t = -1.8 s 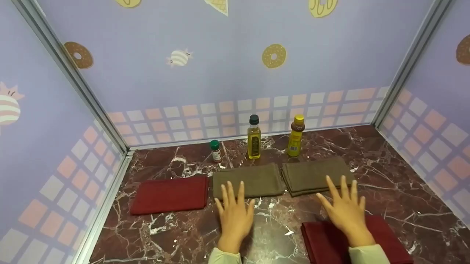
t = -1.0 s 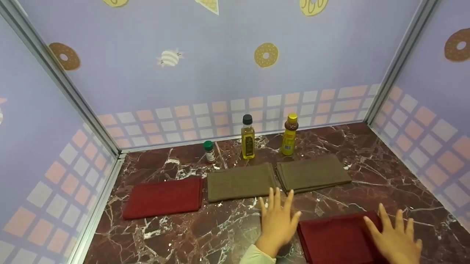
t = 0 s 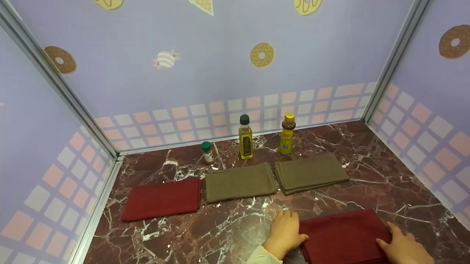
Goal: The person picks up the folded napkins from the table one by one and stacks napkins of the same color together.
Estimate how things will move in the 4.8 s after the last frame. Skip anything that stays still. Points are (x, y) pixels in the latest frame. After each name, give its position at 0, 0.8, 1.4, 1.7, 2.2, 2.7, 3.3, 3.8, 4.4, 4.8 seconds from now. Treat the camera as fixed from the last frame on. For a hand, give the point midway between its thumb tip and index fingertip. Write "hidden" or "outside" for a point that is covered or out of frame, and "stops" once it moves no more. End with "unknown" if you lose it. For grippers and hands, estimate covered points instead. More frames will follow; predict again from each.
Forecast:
folded dark red napkin: (347, 238) (342, 236) (319, 225) (303, 217) (273, 207) (238, 200) (202, 196) (174, 197) (163, 197) (164, 199)
left hand: (299, 223) (298, 217) (279, 207) (265, 204) (237, 206) (203, 202) (171, 202) (144, 202) (129, 200) (128, 201)
right hand: (376, 230) (374, 230) (351, 225) (335, 216) (303, 203) (268, 196) (233, 193) (207, 194) (192, 199) (190, 202)

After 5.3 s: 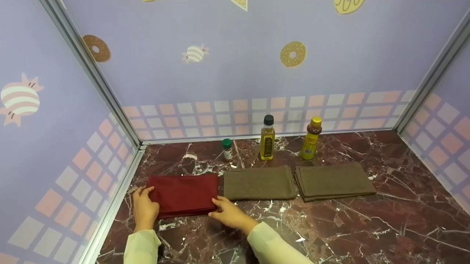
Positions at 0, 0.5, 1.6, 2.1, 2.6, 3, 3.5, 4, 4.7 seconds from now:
folded olive green napkin: (259, 183) (259, 183) (259, 183) (259, 183) (259, 183) (258, 188) (257, 187) (258, 188) (271, 181)
left hand: (150, 194) (148, 196) (206, 174) (239, 179) (237, 187) (232, 187) (234, 186) (234, 190) (245, 186)
right hand: (209, 203) (208, 207) (258, 176) (276, 176) (282, 183) (281, 186) (282, 183) (283, 185) (297, 175)

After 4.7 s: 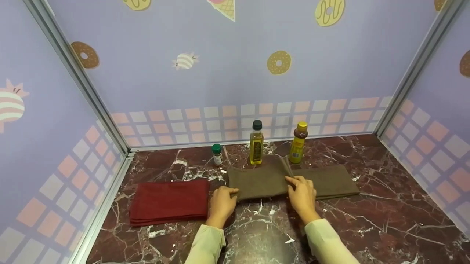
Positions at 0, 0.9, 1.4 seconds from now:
folded olive green napkin: (260, 180) (295, 174) (312, 174)
left hand: (235, 190) (270, 183) (286, 181)
right hand: (285, 178) (320, 171) (339, 171)

